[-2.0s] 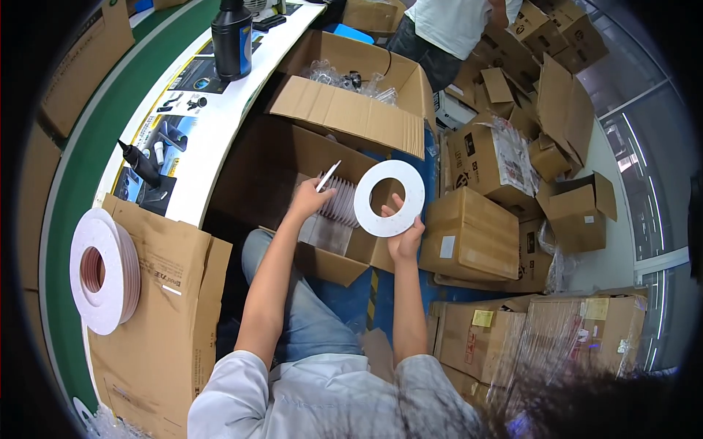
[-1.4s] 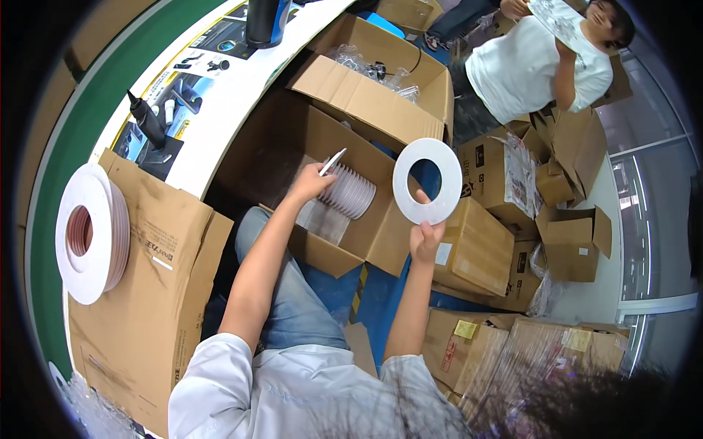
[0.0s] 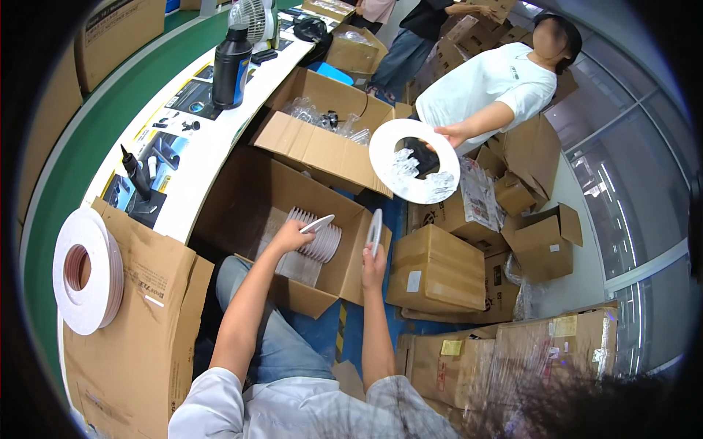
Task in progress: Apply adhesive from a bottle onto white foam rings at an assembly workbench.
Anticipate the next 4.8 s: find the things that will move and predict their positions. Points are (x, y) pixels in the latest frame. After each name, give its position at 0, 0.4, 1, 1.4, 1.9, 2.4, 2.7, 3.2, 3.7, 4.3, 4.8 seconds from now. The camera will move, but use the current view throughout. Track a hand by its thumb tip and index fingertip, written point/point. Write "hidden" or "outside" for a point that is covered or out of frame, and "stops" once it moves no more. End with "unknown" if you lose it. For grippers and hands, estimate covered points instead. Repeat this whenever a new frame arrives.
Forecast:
white foam ring: (376, 233) (357, 225) (340, 244) (324, 240) (323, 226) (325, 209) (313, 211) (321, 213) (328, 227) (367, 200) (335, 217)
white foam ring: (317, 224) (325, 237) (329, 237) (312, 235) (310, 226) (312, 206) (300, 207) (309, 209) (306, 206) (315, 212) (313, 227)
white ring with clear figurines: (414, 161) (414, 161) (414, 161) (356, 169) (342, 135) hidden (86, 391) (87, 378) stops
left hand: (312, 236)/(310, 236) (327, 231)/(326, 236) (335, 233)/(332, 232) (335, 231)/(330, 234) (330, 216)/(325, 222) (307, 234)/(299, 238) (297, 232)/(288, 236) (326, 211)/(320, 211) (319, 215)/(312, 214) (306, 225)/(305, 222) (304, 235)/(303, 230)
right hand: (366, 248)/(365, 247) (344, 242)/(352, 238) (377, 239)/(376, 229) (413, 193)/(401, 185) (411, 169)/(400, 158) (87, 347)/(84, 342) (102, 369)/(104, 374) (320, 224)/(323, 206) (329, 230)/(327, 230) (350, 220)/(355, 217) (343, 229)/(345, 223)

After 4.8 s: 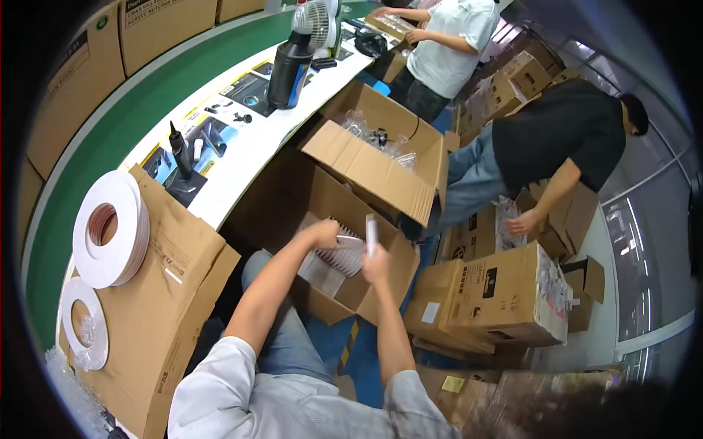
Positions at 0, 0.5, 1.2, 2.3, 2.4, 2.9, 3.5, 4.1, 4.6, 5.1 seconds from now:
white foam ring: (371, 237) (372, 248) (403, 241) (374, 273) (366, 276) (375, 273) (378, 251) (301, 201) (117, 201) hidden
white foam ring: (347, 241) (350, 246) (344, 234) (368, 222) (364, 244) (371, 241) (374, 250) (297, 200) (114, 199) (116, 218)
left hand: (337, 247)/(337, 242) (337, 252)/(338, 246) (334, 237)/(329, 241) (364, 256)/(363, 248) (361, 256)/(359, 249) (364, 254)/(360, 247) (372, 239)/(376, 240) (281, 213)/(248, 165) (93, 209)/(76, 202) (97, 232)/(85, 207)
right hand: (376, 250)/(379, 244) (366, 267)/(370, 265) (387, 259)/(389, 261) (369, 279)/(369, 273) (369, 282)/(370, 276) (375, 280)/(374, 277) (388, 270)/(380, 255) (328, 217)/(328, 202) (143, 203)/(152, 172) (154, 183)/(161, 162)

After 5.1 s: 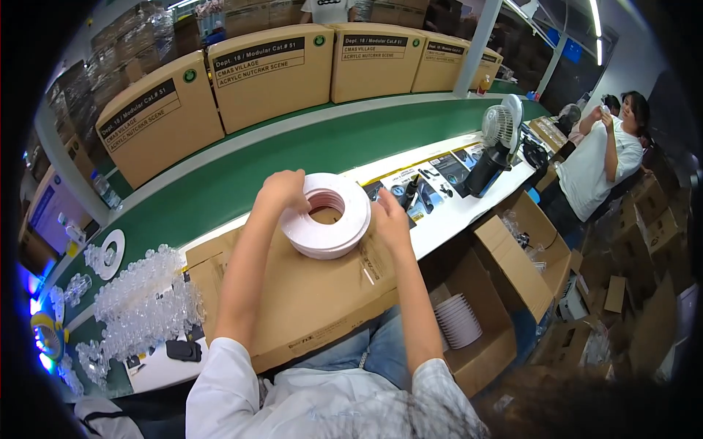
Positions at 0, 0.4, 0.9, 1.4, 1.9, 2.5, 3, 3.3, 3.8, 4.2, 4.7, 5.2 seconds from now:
small black glue bottle: (410, 193) (410, 193) (410, 193) (410, 193) (410, 193) (410, 193) (406, 148) (395, 157) (388, 156) (387, 155) (397, 151) (391, 153)
left hand: (303, 208)/(295, 183) (304, 208)/(297, 189) (302, 200)/(302, 185) (311, 195)/(300, 166) (305, 197)/(300, 182) (305, 195)/(297, 182) (319, 203)/(310, 193) (315, 202)/(306, 193) (315, 204)/(305, 192) (314, 204)/(303, 195) (310, 205)/(306, 186) (305, 209)/(309, 184)
right hand: (375, 204)/(381, 191) (369, 206)/(369, 197) (372, 210)/(368, 198) (372, 205)/(363, 196) (369, 207)/(366, 198) (400, 205)/(424, 192) (426, 150)/(418, 144) (407, 159)/(400, 155) (390, 162)/(394, 153) (391, 167)/(395, 159) (412, 169)/(399, 160) (409, 166)/(399, 159)

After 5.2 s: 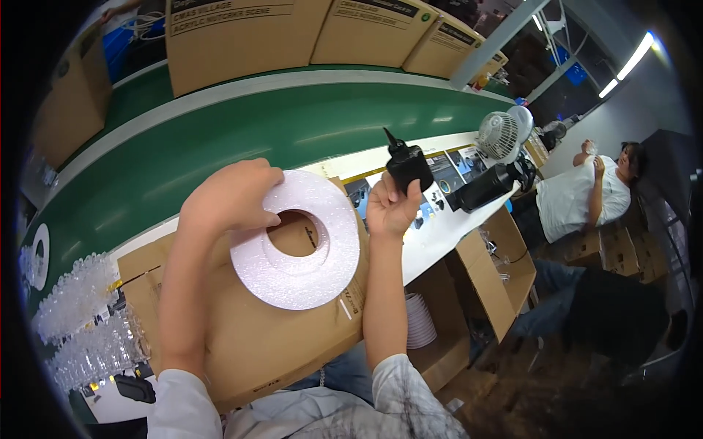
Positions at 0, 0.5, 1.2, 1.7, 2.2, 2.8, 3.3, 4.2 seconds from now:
white foam ring: (295, 239) (294, 243) (294, 245) (295, 245) (295, 247) (304, 247) (291, 252) (277, 250)
small black glue bottle: (408, 166) (399, 169) (376, 190) (375, 190) (375, 191) (407, 191) (410, 175) (177, 294)
left hand: (270, 218)/(278, 181) (272, 220)/(282, 186) (278, 220)/(291, 190) (279, 218)/(292, 190) (279, 215)/(291, 192) (291, 218)/(298, 194) (286, 225)/(285, 202) (360, 368)/(354, 360)
right hand: (417, 180)/(403, 164) (405, 181)/(400, 165) (381, 184)/(385, 172) (383, 184)/(383, 175) (384, 184)/(383, 178) (411, 185)/(410, 175) (436, 168)/(424, 151) (183, 284)/(190, 278)

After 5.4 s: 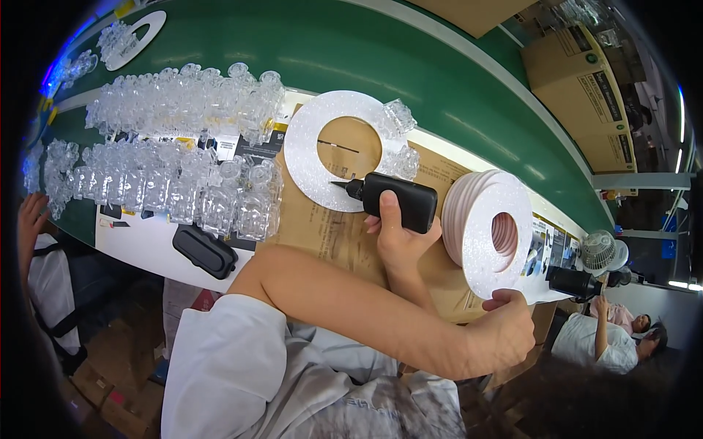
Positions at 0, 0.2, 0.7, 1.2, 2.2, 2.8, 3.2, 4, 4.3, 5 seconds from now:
small black glue bottle: (394, 201) (408, 207) (399, 211) (396, 209) (418, 228) (420, 228) (428, 229) (417, 215) (417, 215) (418, 233)
right hand: (386, 192)/(385, 191) (398, 197)/(396, 195) (391, 202)/(393, 198) (388, 201)/(390, 196) (407, 216)/(417, 214) (409, 215)/(419, 214) (416, 217)/(428, 215) (408, 204)/(412, 205) (409, 203)/(412, 204) (406, 226)/(428, 209)

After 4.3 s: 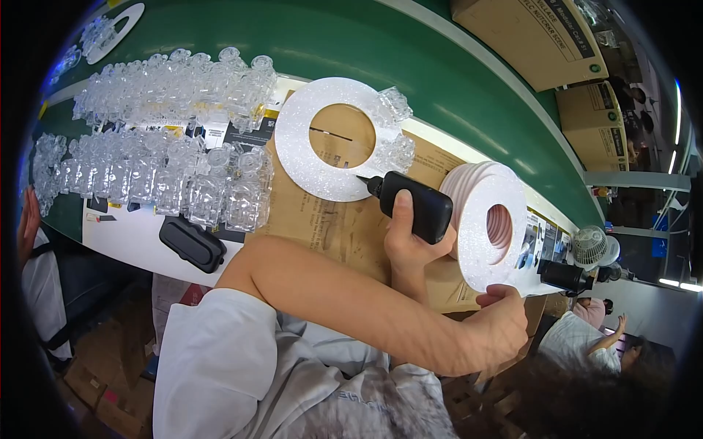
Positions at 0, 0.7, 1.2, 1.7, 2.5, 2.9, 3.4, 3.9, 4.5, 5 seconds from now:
white foam ring: (492, 233) (486, 225) (533, 254) (506, 238) (495, 229) (493, 228) (489, 225) stops
white ring with clear figurines: (339, 138) (339, 138) (339, 138) (339, 138) (339, 138) (339, 138) (339, 138) (322, 127) (355, 63) (391, 43)
small black glue bottle: (412, 205) (414, 223) (562, 294) (557, 234) (539, 245) (539, 244) (537, 241) (536, 236) (533, 234) (535, 239)
left hand: (487, 333)/(485, 318) (492, 333)/(500, 326) (515, 224)/(527, 203) (475, 255)/(498, 204) (469, 216)/(492, 185) (470, 216)/(491, 185) (469, 215)/(494, 187) (318, 89)/(321, 59) (365, 46)/(382, 40) (441, 9)/(455, 6)
right hand: (403, 193)/(407, 194) (401, 216)/(424, 198) (571, 301)/(588, 273) (574, 260)/(576, 235) (564, 263)/(553, 253) (563, 261)/(552, 252) (561, 261)/(554, 251) (553, 248)/(550, 242) (550, 243)/(546, 241) (553, 252)/(548, 245)

